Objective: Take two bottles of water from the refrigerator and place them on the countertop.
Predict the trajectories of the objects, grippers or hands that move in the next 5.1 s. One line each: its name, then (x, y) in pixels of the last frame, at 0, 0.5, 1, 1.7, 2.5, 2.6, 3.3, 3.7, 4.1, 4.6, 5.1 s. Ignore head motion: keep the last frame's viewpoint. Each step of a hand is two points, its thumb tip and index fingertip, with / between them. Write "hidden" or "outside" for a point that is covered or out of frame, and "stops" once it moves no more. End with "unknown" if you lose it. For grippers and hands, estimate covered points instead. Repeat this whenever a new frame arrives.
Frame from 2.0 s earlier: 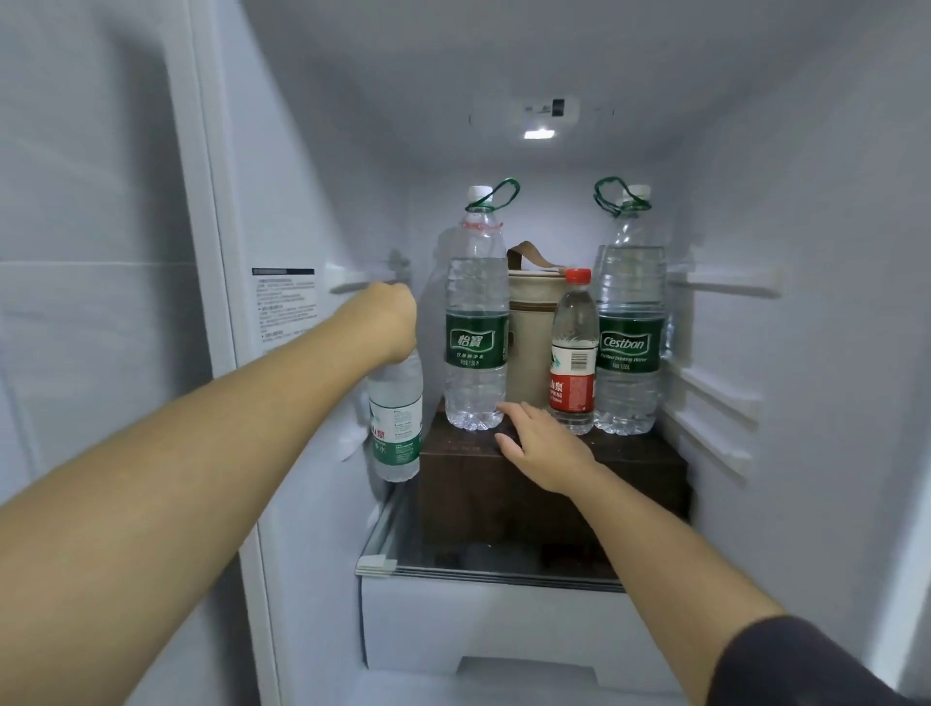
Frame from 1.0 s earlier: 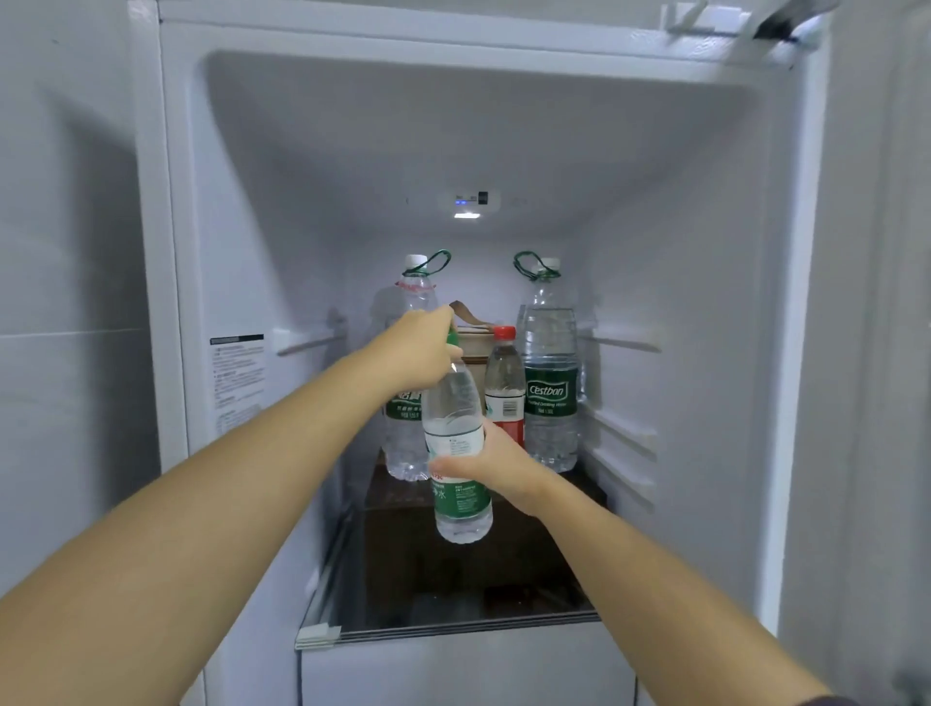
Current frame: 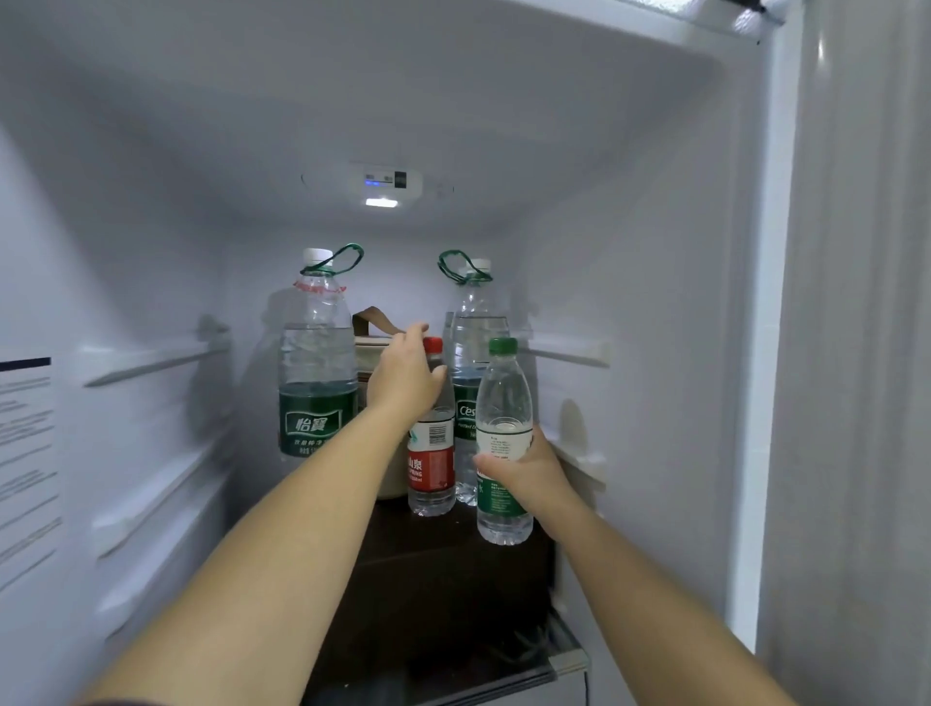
small green-capped water bottle: (503, 443) (503, 442) (512, 451) (481, 699) outside outside outside outside outside outside outside
small red-capped water bottle: (431, 429) (426, 431) (427, 456) outside outside outside outside outside outside outside outside
left hand: (444, 362)/(424, 323) (454, 369)/(438, 347) (451, 361)/(445, 378) (399, 657)/(393, 683) outside outside outside outside outside outside outside
right hand: (468, 462)/(487, 427) (469, 463)/(486, 433) (473, 469)/(507, 429) outside/(469, 677) outside outside outside outside outside outside outside

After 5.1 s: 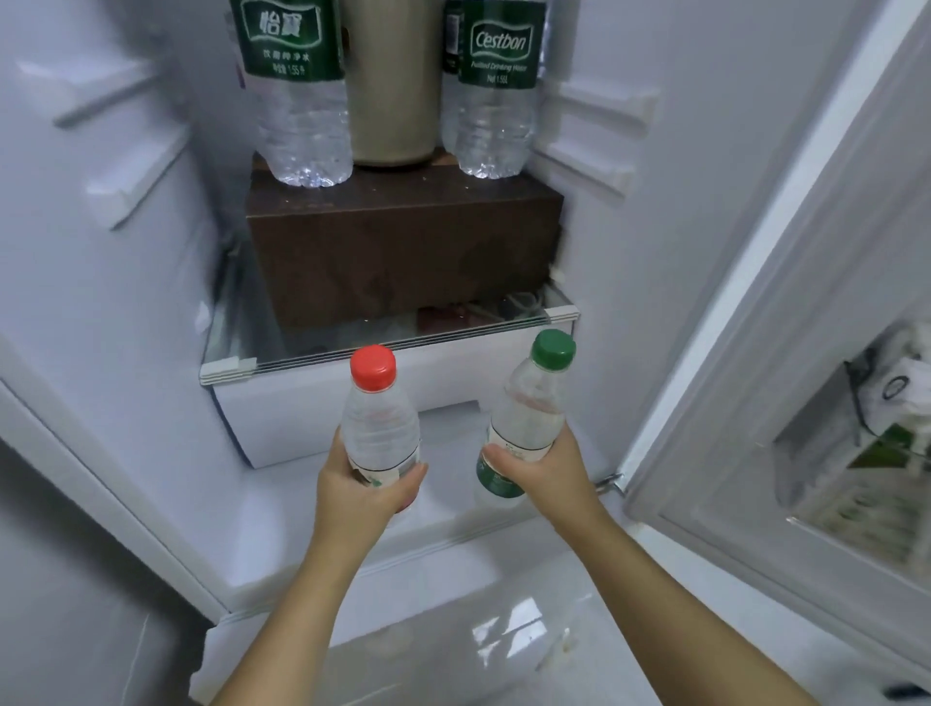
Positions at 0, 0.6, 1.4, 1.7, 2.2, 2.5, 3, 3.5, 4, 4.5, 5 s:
small green-capped water bottle: (525, 416) (639, 535) outside hidden hidden hidden hidden hidden hidden hidden hidden
small red-capped water bottle: (380, 426) (511, 504) outside outside hidden hidden hidden hidden hidden hidden hidden
left hand: (418, 473)/(388, 442) (544, 570)/(508, 508) outside outside unknown
right hand: (483, 452)/(501, 414) (590, 569)/(624, 532) outside unknown

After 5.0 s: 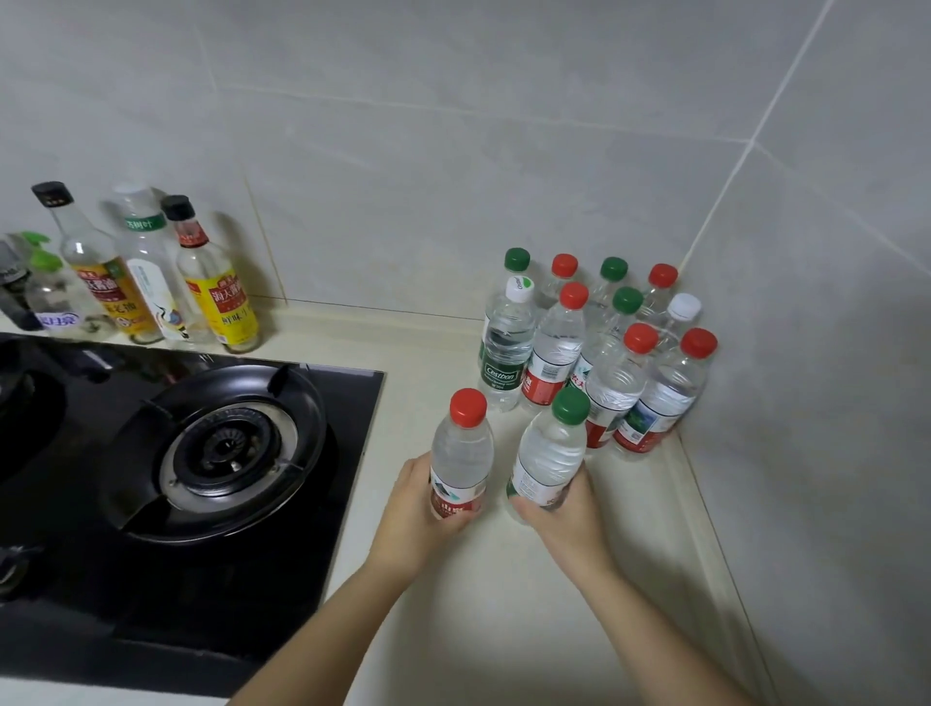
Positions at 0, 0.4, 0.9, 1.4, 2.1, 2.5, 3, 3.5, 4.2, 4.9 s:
small green-capped water bottle: (547, 457) (547, 432) (560, 398) (559, 386) (565, 375) stops
small red-capped water bottle: (461, 457) (491, 413) (521, 367) (521, 360) (523, 358) (525, 356) stops
left hand: (482, 506)/(464, 470) (497, 471)/(475, 440) (517, 434)/(495, 408) (518, 427)/(495, 403) (526, 427)/(496, 350) (526, 423)/(496, 353) (479, 347)/(503, 363) (492, 328)/(512, 351) (495, 295)/(478, 277) (541, 382)/(540, 324)
right hand: (507, 500)/(537, 467) (525, 490)/(552, 482) (537, 450)/(567, 448) (546, 435)/(564, 442) (570, 382)/(583, 279) (566, 376)/(572, 290) (559, 286)/(562, 256) (557, 293)/(556, 260) (595, 303)/(602, 264) (610, 387)/(618, 313)

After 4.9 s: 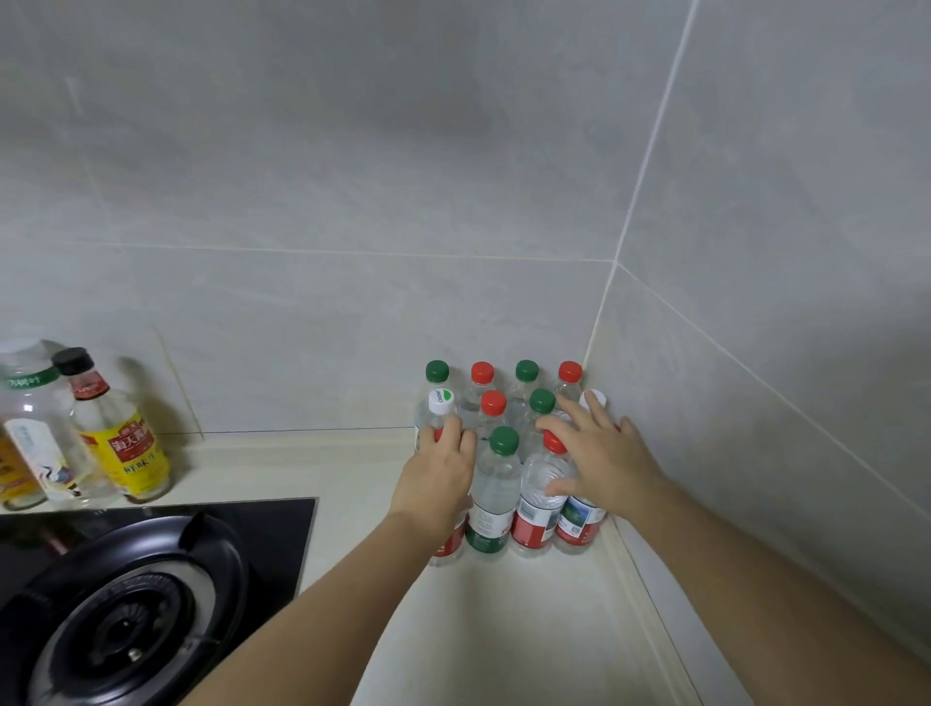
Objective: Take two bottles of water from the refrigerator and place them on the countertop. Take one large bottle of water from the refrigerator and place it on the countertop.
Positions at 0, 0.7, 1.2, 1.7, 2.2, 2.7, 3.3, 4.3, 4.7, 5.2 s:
left hand: (475, 491)/(466, 433) (201, 681)/(110, 519) unknown
right hand: (541, 487)/(537, 413) (288, 590)/(276, 457) unknown

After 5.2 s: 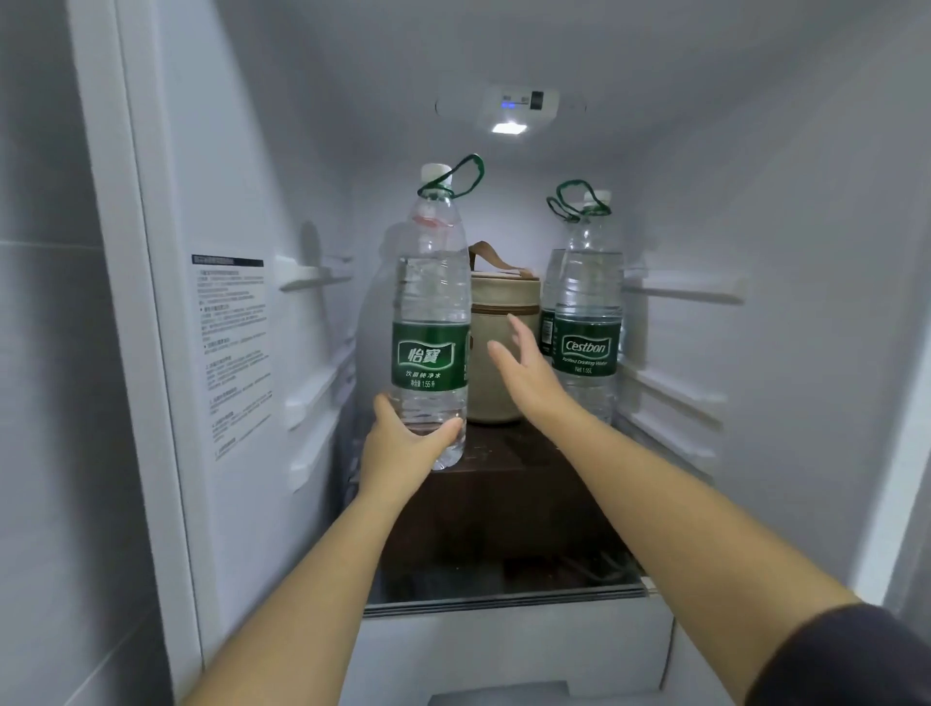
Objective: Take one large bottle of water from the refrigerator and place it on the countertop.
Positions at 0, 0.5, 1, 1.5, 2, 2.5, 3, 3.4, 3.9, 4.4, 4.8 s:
large green-label water bottle with carry loop: (432, 320) (428, 321) (485, 321) (577, 392) (645, 445) outside hidden hidden hidden hidden hidden
left hand: (457, 422)/(407, 400) (460, 425)/(407, 401) (481, 438)/(430, 379) (495, 467)/(472, 381) (520, 499)/(496, 393) outside/(669, 544) outside unknown
right hand: (490, 342)/(511, 312) (396, 235)/(442, 226) (479, 250)/(524, 228) (646, 311)/(648, 331) (758, 376)/(772, 370) unknown

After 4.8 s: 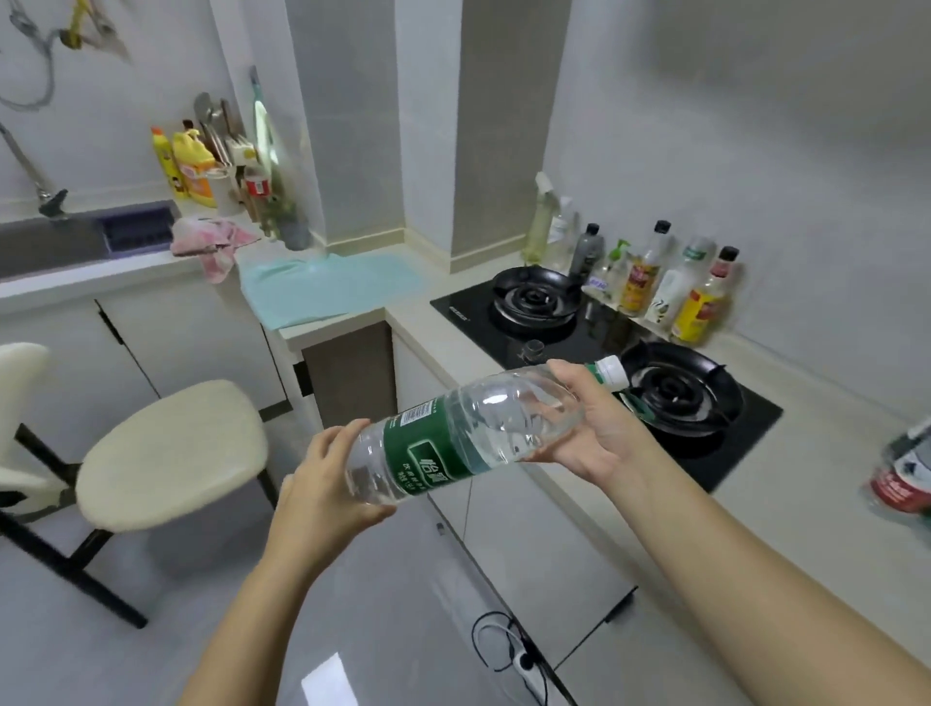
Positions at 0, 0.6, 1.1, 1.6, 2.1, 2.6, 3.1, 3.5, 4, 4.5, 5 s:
large green-label water bottle with carry loop: (477, 426) (616, 388) (793, 428) (887, 453) (872, 420) (882, 395) (908, 380) (919, 377) (919, 374) (914, 379) (912, 380)
left hand: (400, 508)/(368, 415) (538, 438)/(532, 369) (703, 482)/(695, 415) (834, 514)/(794, 462) (843, 479)/(807, 440) (848, 457)/(822, 425) (866, 442)/(842, 413) (873, 437)/(848, 409) (880, 438)/(852, 406) (892, 430)/(863, 394) (889, 431)/(859, 397)
right hand: (539, 369)/(531, 377) (676, 344)/(667, 348) (864, 379)/(864, 390) (930, 395)/outside (892, 362)/(912, 358) (899, 340)/(909, 340) (925, 329)/outside outside outside outside outside

